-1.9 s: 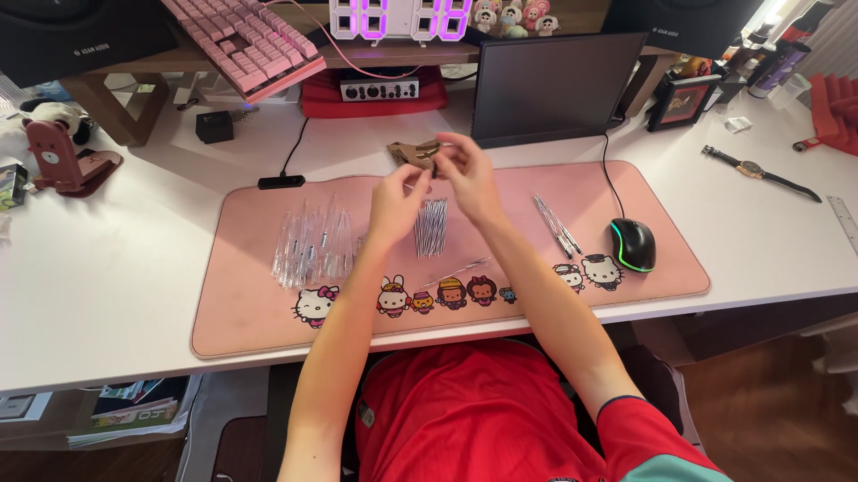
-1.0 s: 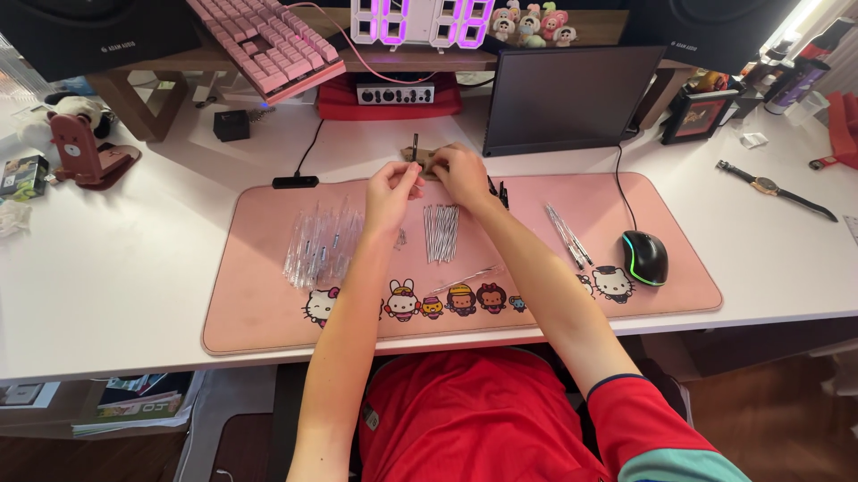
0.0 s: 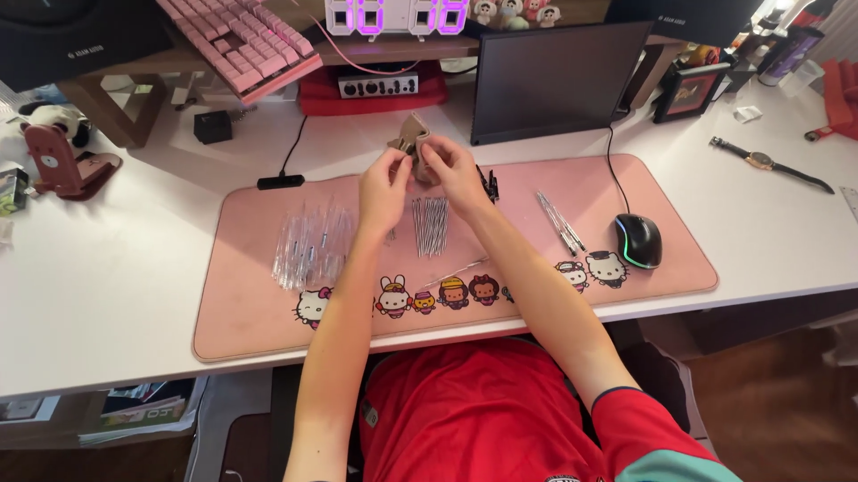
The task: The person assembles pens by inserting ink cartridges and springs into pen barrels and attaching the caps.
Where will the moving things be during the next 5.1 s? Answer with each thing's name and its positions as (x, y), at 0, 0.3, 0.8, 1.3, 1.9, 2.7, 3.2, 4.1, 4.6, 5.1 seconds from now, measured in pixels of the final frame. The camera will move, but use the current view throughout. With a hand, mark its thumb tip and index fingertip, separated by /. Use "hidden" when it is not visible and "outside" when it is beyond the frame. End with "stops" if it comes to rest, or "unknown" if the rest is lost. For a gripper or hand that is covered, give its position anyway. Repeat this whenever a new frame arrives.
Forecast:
small black pen part: (409, 151) (413, 157) (416, 159) (414, 155) (417, 158) (422, 161) (415, 160) (395, 152) (410, 158) (425, 164)
left hand: (408, 158)/(415, 167) (416, 163)/(418, 172) (420, 166)/(417, 171) (415, 161)/(414, 167) (424, 162)/(419, 169) (419, 168)/(416, 173) (414, 156)/(413, 159) (393, 146)/(393, 144) (423, 160)/(413, 158) (428, 171)/(422, 169)
right hand: (420, 145)/(416, 145) (423, 147)/(417, 158) (422, 148)/(425, 163) (414, 148)/(422, 164) (424, 146)/(427, 164) (435, 143)/(434, 158) (424, 155)/(433, 166) (432, 149)/(434, 156) (421, 153)/(420, 162) (430, 144)/(438, 161)

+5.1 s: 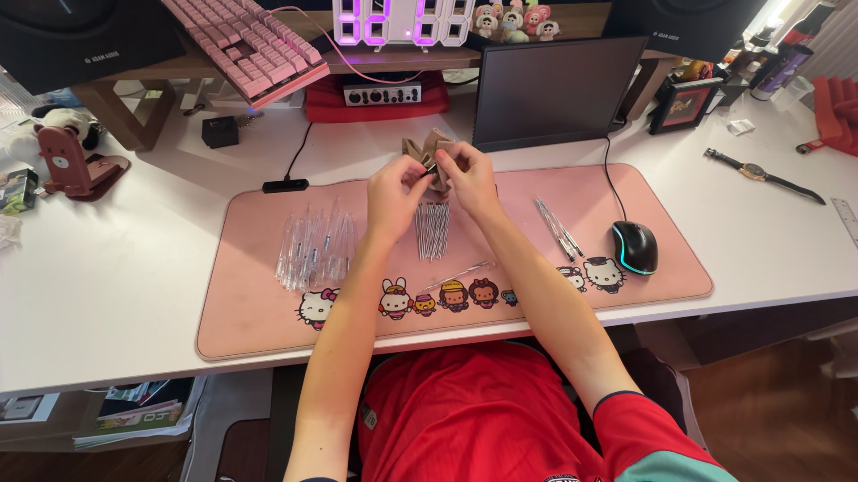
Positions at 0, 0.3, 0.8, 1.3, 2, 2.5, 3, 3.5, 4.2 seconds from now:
left hand: (431, 176)/(425, 174) (430, 172)/(421, 175) (426, 167)/(428, 179) (427, 167)/(424, 179) (428, 168)/(424, 182) (430, 167)/(422, 176) (420, 162)/(424, 181) (429, 168)/(422, 181) (427, 167)/(426, 184)

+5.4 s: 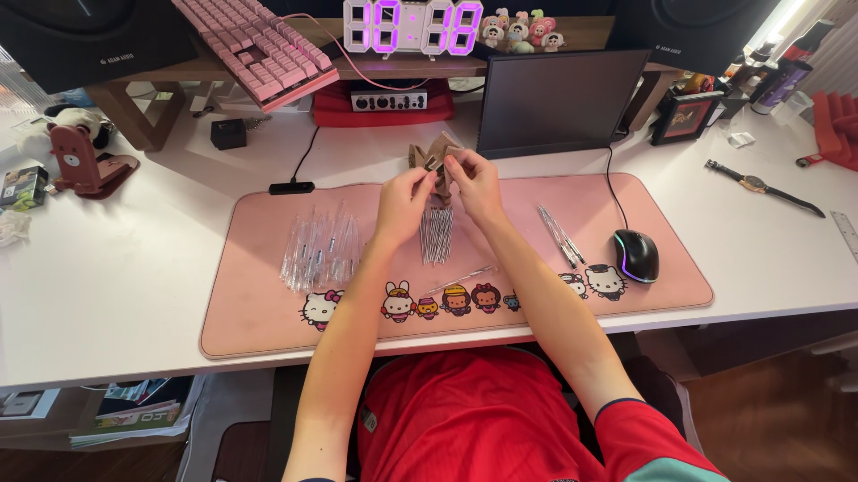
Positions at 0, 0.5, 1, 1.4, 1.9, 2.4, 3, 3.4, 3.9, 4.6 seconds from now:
small black pen part: hidden (423, 167) (421, 165) (403, 152) hidden hidden hidden (431, 167) stops
left hand: (435, 171)/(433, 192) (432, 170)/(430, 174) (430, 168)/(428, 162) (403, 155)/(410, 151) (430, 167)/(430, 166) (438, 175)/(426, 173) (435, 174)/(437, 176) (428, 174)/(426, 168) (428, 171)/(425, 168) (425, 168)/(426, 166)
right hand: (448, 155)/(452, 171) (442, 158)/(446, 174) (432, 167)/(440, 178) (423, 176)/(429, 178) (437, 162)/(439, 170) (436, 163)/(436, 173) (439, 159)/(442, 172) (435, 160)/(432, 169) (436, 158)/(435, 169) (439, 158)/(440, 169)

